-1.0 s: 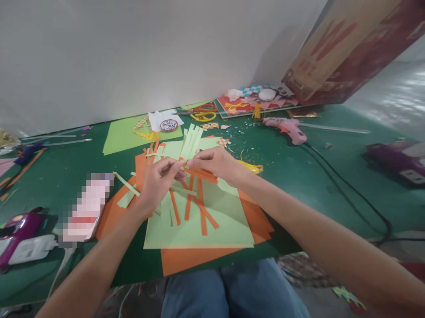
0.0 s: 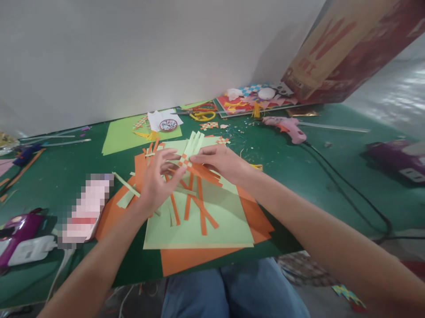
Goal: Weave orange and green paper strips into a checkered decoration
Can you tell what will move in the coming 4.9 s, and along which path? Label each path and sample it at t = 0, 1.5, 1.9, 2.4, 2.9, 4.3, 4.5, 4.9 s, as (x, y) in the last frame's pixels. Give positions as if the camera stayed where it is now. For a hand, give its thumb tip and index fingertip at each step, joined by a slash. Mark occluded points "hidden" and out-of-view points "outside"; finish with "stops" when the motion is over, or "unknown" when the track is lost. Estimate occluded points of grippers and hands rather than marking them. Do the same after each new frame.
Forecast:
left hand: (184, 167)/(178, 156) (186, 170)/(188, 164) (185, 167)/(187, 168) (186, 165)/(182, 159) (185, 166)/(182, 152) (183, 161)/(182, 167) stops
right hand: (185, 159)/(204, 165) (187, 159)/(202, 165) (186, 159)/(203, 166) (187, 158)/(205, 164) (187, 161)/(201, 167) (185, 162)/(208, 167) (187, 164)/(202, 170) (188, 164)/(196, 171)

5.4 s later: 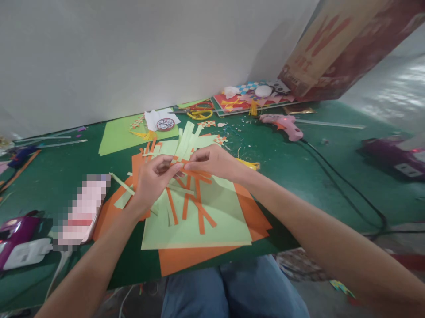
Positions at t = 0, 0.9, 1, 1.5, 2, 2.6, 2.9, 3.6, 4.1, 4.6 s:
left hand: (185, 163)/(177, 166) (182, 165)/(169, 173) (183, 166)/(164, 176) (183, 168)/(161, 176) (184, 167)/(163, 176) (181, 164)/(162, 175) (182, 166)/(162, 176) (183, 164)/(176, 166) (183, 165)/(173, 157) (182, 165)/(172, 157)

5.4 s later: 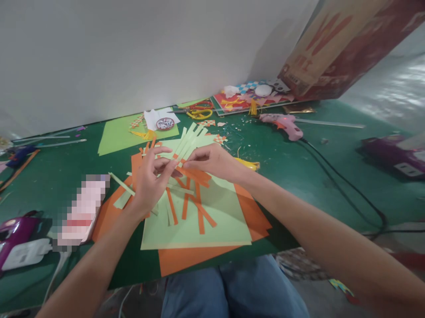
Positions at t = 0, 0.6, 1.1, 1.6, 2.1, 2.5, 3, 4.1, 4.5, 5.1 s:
woven orange and green paper strips: (181, 161) (182, 160) (179, 161) (180, 161) (179, 164) (182, 164) (182, 165) (183, 163) (196, 142) (234, 142)
left hand: (177, 161)/(170, 153) (176, 157)/(174, 154) (177, 158)/(174, 152) (180, 163)/(176, 157) (180, 165)/(178, 159) (186, 169)/(184, 158) (188, 169)/(188, 168) (188, 169)/(185, 171) (185, 166)/(171, 176) (204, 200)/(210, 193)
right hand: (182, 166)/(187, 170) (183, 161)/(186, 165) (195, 151)/(185, 144) (195, 133)/(188, 146) (190, 164)/(190, 162) (187, 167)/(192, 171) (187, 166)/(192, 171) (187, 169)/(200, 175) (197, 150)/(204, 159) (235, 152)/(245, 162)

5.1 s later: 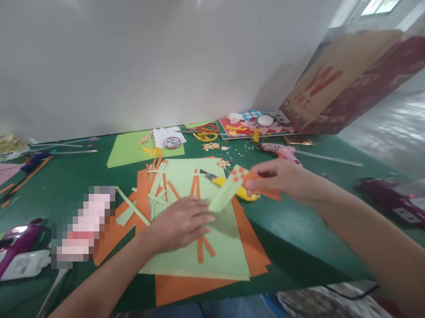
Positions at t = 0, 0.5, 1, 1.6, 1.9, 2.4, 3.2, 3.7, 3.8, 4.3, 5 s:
woven orange and green paper strips: (239, 177) (212, 217) (210, 214) (209, 213) (207, 211) (205, 209) (211, 208) (211, 208) (212, 208) stops
left hand: (207, 227)/(212, 219) (187, 218)/(194, 218) (107, 202)/(84, 181) (118, 199)/(85, 173) (180, 222)/(189, 203) (181, 210)/(194, 203) (202, 210)/(201, 216) (207, 212)/(205, 214) (209, 215)/(206, 214) (208, 212)/(203, 216) (211, 218)/(204, 217)
right hand: (239, 186)/(248, 195) (218, 220)/(231, 224) (216, 215)/(228, 220) (213, 214)/(228, 218) (211, 207)/(218, 213) (234, 178)/(228, 181) (224, 208)/(222, 220) (227, 207)/(224, 219) (228, 207)/(225, 219) (226, 212)/(224, 223) (228, 217)/(222, 227)

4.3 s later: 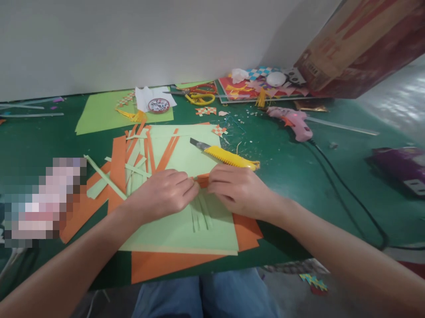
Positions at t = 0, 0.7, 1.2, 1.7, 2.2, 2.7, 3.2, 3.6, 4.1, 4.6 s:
left hand: (192, 186)/(187, 190) (196, 192)/(188, 191) (196, 190)/(190, 189) (191, 184)/(188, 188) (193, 189)/(194, 183) (192, 187)/(194, 183) (195, 186)/(191, 184) (194, 185)/(189, 185) (197, 189)/(190, 191) (191, 185)/(191, 187)
right hand: (214, 185)/(210, 197) (215, 190)/(208, 202) (216, 191)/(200, 197) (217, 185)/(209, 194) (203, 186)/(203, 184) (204, 185)/(205, 185) (204, 184)/(206, 186) stops

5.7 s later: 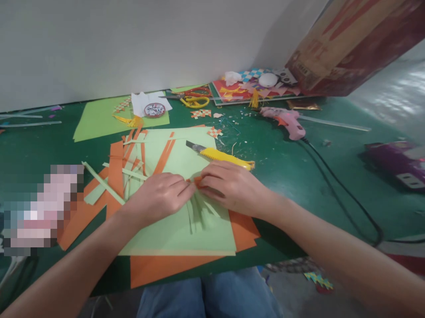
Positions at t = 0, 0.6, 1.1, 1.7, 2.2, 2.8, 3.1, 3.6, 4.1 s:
left hand: (187, 185)/(187, 189) (187, 185)/(185, 190) (190, 184)/(188, 186) (191, 184)/(188, 187) (182, 188)/(187, 190) (184, 177)/(188, 179) (182, 178)/(191, 179) stops
right hand: (200, 188)/(204, 189) (198, 192)/(202, 190) (204, 186)/(206, 190) (206, 195)/(205, 199) (203, 183)/(197, 182) (202, 184)/(203, 187) (203, 184)/(203, 187) (203, 184)/(204, 188) (203, 187)/(205, 193)

